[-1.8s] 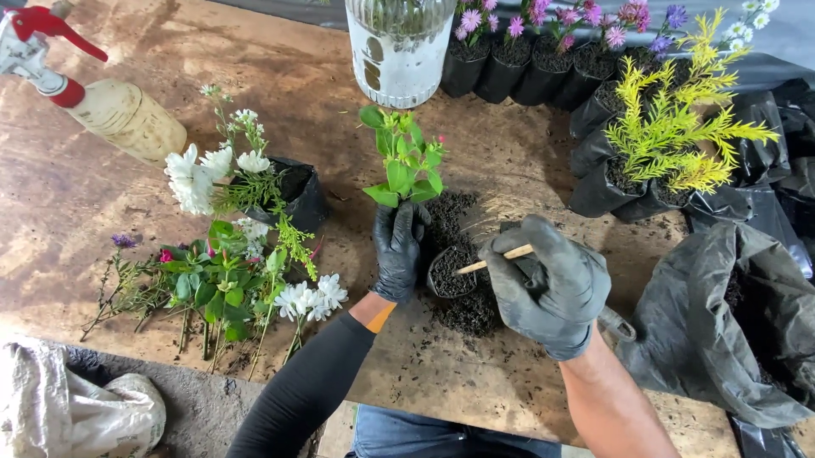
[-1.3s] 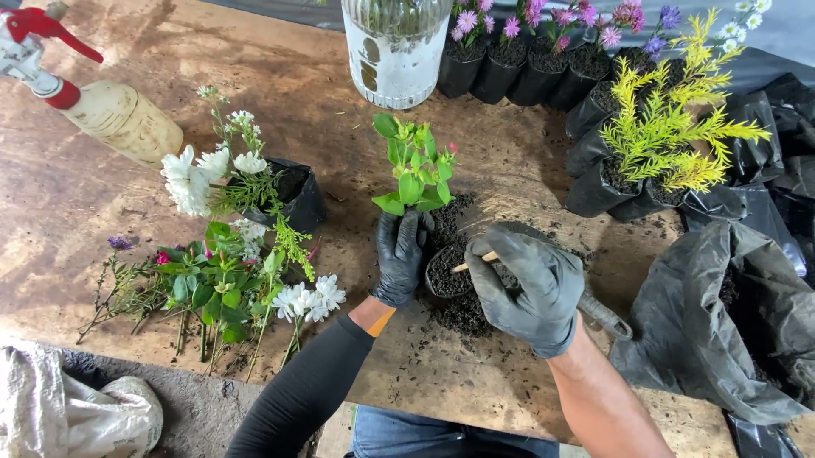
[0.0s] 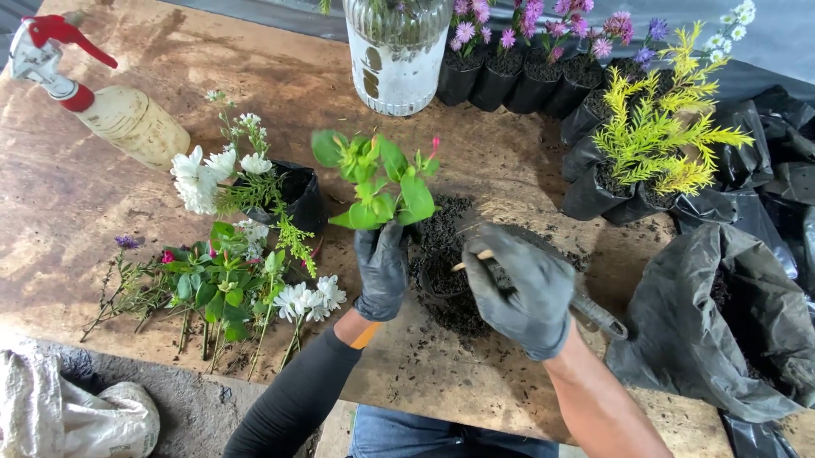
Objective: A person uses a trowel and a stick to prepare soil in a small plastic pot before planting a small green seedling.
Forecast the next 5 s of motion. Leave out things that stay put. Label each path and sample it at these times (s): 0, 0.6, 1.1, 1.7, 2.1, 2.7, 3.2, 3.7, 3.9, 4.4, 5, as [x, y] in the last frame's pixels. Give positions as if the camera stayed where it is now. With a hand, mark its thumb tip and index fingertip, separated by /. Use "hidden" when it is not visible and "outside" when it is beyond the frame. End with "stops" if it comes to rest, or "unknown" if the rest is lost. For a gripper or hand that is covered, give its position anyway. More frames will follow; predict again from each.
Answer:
green seedling with pink bud: [381, 182] [421, 203] [440, 210] [457, 250] [452, 250] [456, 251] [453, 263] [453, 241] [453, 240] [459, 254] [459, 258]
thin wooden stick: [474, 261] [495, 261] [500, 264] [549, 284] [573, 267] [545, 234] [539, 237] [556, 237] [553, 239] [541, 238] [544, 236]
left hand: [383, 222]/[381, 210] [448, 245]/[437, 218] [456, 248]/[447, 227] [449, 263]/[448, 236] [437, 272]/[444, 230] [437, 275]/[442, 232] [426, 261]/[441, 240] [442, 262]/[443, 234] [443, 259]/[444, 223] [441, 266]/[447, 249] [447, 268]/[452, 230]
right hand: [471, 263]/[478, 234] [494, 258]/[532, 219] [493, 263]/[502, 245] [548, 289]/[629, 260] [583, 251]/[664, 224] [573, 218]/[615, 199] [570, 222]/[613, 207] [579, 223]/[624, 211] [577, 225]/[620, 211] [562, 222]/[606, 206] [565, 221]/[611, 207]

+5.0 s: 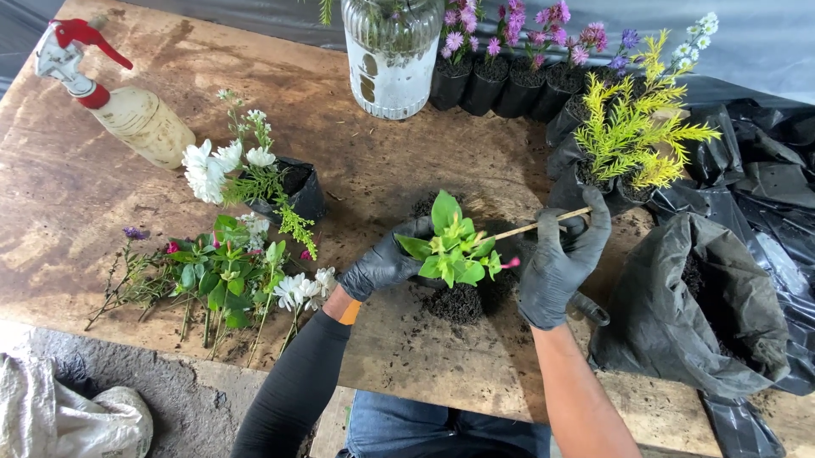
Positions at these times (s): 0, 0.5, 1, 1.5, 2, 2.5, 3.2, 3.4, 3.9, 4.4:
left hand: [441, 256]/[447, 221] [438, 249]/[446, 221] [441, 269]/[454, 224] [435, 243]/[440, 216] [436, 247]/[440, 216] [434, 258]/[444, 221] [442, 267]/[449, 232] [444, 265]/[447, 229] [435, 252]/[435, 220] [437, 258]/[438, 244]

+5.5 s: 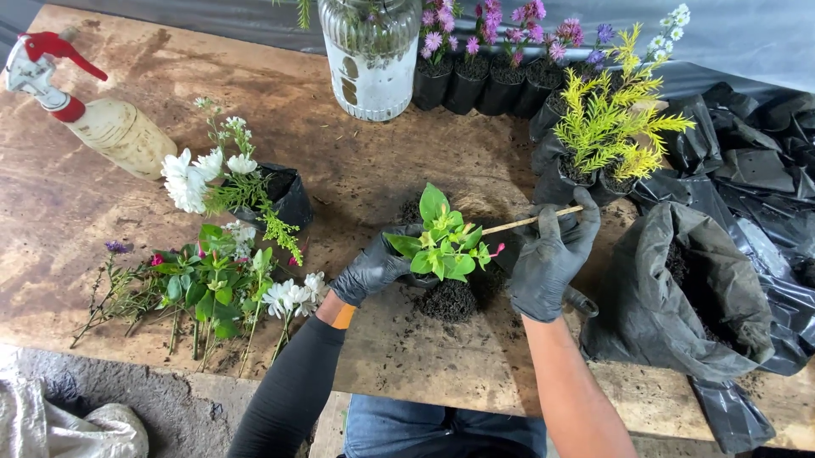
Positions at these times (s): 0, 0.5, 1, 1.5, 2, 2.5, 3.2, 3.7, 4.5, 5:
thin wooden stick: [525, 221] [515, 222] [508, 223] [521, 221] [524, 222] stops
right hand: [548, 207]/[580, 193] [541, 207]/[565, 192] [535, 206]/[560, 190] [551, 205]/[578, 192] [547, 207]/[582, 195] [551, 206]/[587, 189] [541, 205]/[574, 189] [548, 205]/[583, 192] stops

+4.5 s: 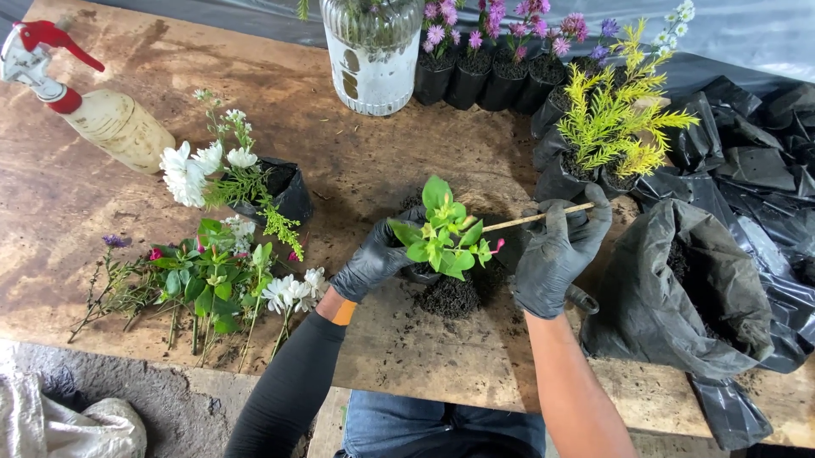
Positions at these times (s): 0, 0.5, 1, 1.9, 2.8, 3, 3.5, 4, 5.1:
thin wooden stick: [532, 219] [530, 218] [535, 221] [522, 219] [529, 218] [548, 221] [523, 299] hidden [524, 319]
left hand: [431, 249]/[432, 237] [424, 252]/[432, 239] [427, 253]/[427, 237] [431, 255]/[436, 216] [422, 245]/[428, 222] [421, 244]/[426, 225] [435, 259]/[436, 234] [419, 241]/[428, 240] [433, 238]/[441, 232]
right hand: [557, 200]/[591, 191] [556, 201]/[592, 189] [561, 202]/[595, 188] [546, 201]/[578, 189] [564, 201]/[595, 193] [595, 201]/[625, 202] [543, 328]/[549, 324] [462, 308]/[459, 275] [438, 275]/[447, 254]

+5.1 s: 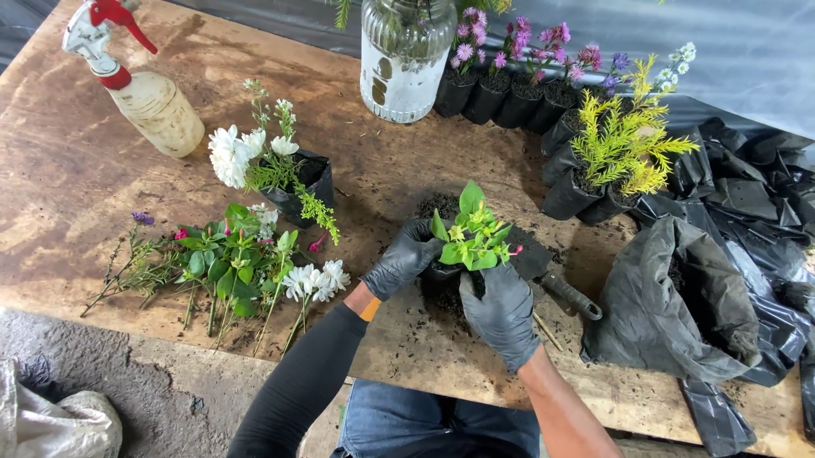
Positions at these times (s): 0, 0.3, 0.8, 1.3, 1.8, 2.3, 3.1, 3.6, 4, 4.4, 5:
left hand: [451, 238]/[459, 233] [450, 239]/[457, 231] [463, 249]/[466, 234] [461, 255]/[460, 219] [474, 255]/[473, 239] [467, 254]/[465, 239] [469, 256]/[464, 239] [460, 257]/[460, 233] [471, 263]/[464, 240] [473, 261]/[463, 243] [471, 255]/[463, 246]
right hand: [459, 271]/[469, 250] [453, 273]/[463, 246] [451, 274]/[462, 246] [455, 272]/[471, 246] [435, 278]/[463, 245] [437, 279]/[460, 247] [435, 278]/[461, 245] [433, 274]/[462, 242] [436, 274]/[462, 240] [435, 273]/[463, 237] [429, 274]/[446, 239]

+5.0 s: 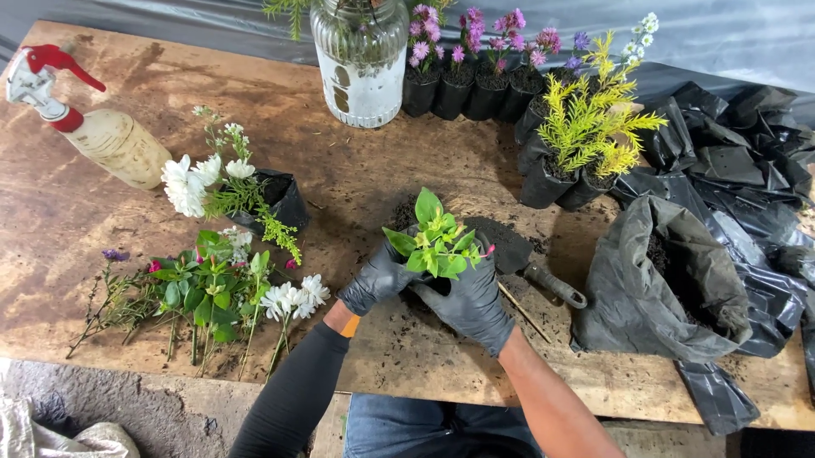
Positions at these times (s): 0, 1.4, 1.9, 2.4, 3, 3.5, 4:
left hand: [443, 257]/[435, 248] [419, 248]/[419, 240] [421, 242]/[424, 233] [423, 238]/[421, 240] [408, 235]/[416, 239] [414, 245]/[421, 235] [421, 255]/[421, 244]
right hand: [404, 281]/[416, 244] [418, 280]/[427, 251] [424, 281]/[441, 251] [420, 282]/[444, 252] [418, 282]/[425, 255] [423, 280]/[432, 253] [423, 279]/[432, 250]

